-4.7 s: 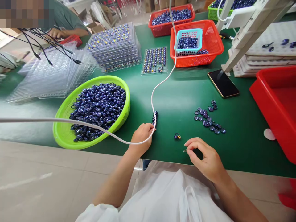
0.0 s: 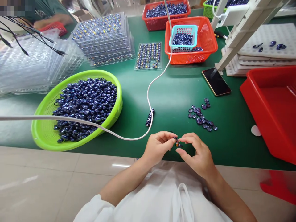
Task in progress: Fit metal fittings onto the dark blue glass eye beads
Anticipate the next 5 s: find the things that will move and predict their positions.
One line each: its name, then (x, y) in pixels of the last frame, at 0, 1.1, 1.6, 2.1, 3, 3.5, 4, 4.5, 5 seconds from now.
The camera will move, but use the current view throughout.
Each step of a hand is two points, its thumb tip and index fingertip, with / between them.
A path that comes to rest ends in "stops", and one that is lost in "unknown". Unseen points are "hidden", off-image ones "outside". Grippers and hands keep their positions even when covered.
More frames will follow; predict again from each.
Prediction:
dark blue bead: (177, 142) (179, 148) (179, 152) (180, 149) (177, 144) (178, 146) (178, 144) (179, 144) (178, 146)
small metal fitting: (180, 146) hidden hidden hidden (183, 142) (185, 142) (183, 141) hidden hidden
left hand: (178, 140)/(177, 137) (180, 150)/(184, 146) (181, 156)/(185, 151) (181, 152)/(186, 148) (178, 148)/(178, 143) (179, 151)/(180, 145) (179, 149)/(180, 143) (180, 148)/(182, 142) (180, 149)/(184, 145)
right hand: (180, 148)/(180, 142) (183, 147)/(183, 151) (181, 151)/(182, 154) (183, 150)/(183, 151) (186, 145)/(185, 147) (185, 145)/(188, 144) (186, 143)/(186, 143) (183, 144)/(184, 149) (181, 146)/(183, 150)

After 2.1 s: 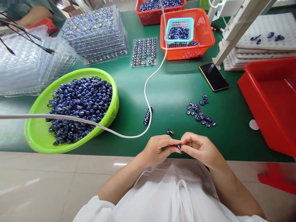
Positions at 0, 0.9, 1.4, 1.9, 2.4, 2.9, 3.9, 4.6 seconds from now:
dark blue bead: (179, 146) (175, 142) (176, 144) (176, 142) (178, 141) (177, 143) (174, 138) (178, 139)
left hand: (180, 149)/(184, 145) (176, 146)/(177, 140) (178, 148)/(178, 142) (178, 146)/(178, 140) (178, 145)/(181, 139) (179, 146)/(182, 142) (176, 136)/(175, 134) (179, 139)/(180, 137)
right hand: (181, 147)/(182, 148) (185, 142)/(184, 144) (184, 142)/(187, 140) (184, 140)/(185, 140) (182, 141)/(183, 146) (179, 143)/(182, 147) (185, 139)/(183, 143) (182, 145)/(178, 145)

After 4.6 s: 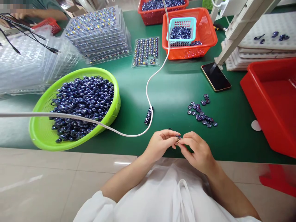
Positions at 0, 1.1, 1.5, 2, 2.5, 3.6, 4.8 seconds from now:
dark blue bead: (179, 139) (179, 136) (179, 137) (179, 139) (176, 138) (179, 141) (185, 141)
right hand: (182, 144)/(178, 144) (183, 139)/(181, 139) (182, 138)/(183, 141) (180, 139)/(183, 138) (184, 145)/(174, 145) (185, 141)/(180, 138) (194, 138)/(191, 138)

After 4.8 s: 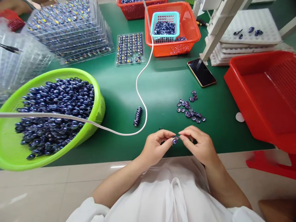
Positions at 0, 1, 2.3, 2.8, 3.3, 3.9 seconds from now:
dark blue bead: (175, 140) (168, 136) (172, 139) (170, 140) (171, 137) (172, 143)
left hand: (174, 139)/(175, 137) (169, 136)/(169, 131) (170, 141)/(175, 135) (167, 139)/(172, 135) (169, 138)/(170, 138) (174, 148)/(171, 134)
right hand: (184, 135)/(181, 136) (175, 139)/(173, 136) (173, 138)/(170, 135) (171, 137)/(167, 136) (174, 138)/(170, 134) (174, 144)/(171, 143)

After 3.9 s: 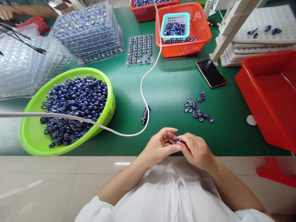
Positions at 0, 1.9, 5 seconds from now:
left hand: (181, 147)/(178, 133) (70, 113)/(62, 104) unknown
right hand: (181, 143)/(178, 141) (175, 139)/(169, 136) unknown

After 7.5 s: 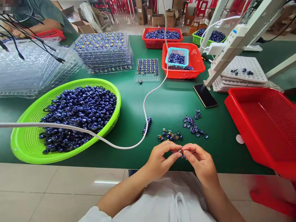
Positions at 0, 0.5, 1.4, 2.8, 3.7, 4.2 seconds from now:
blue bead with gold fitting: (182, 153) (176, 152) (168, 150) hidden hidden hidden
left hand: (181, 155)/(183, 149) (180, 158)/(178, 156) (158, 146)/(159, 138) (180, 152)/(178, 145) (179, 153)/(184, 147) (177, 153)/(180, 149)
right hand: (185, 152)/(182, 151) (181, 160)/(178, 155) (183, 155)/(182, 156) (182, 159)/(179, 159) (182, 151)/(181, 154) (180, 151)/(181, 155)

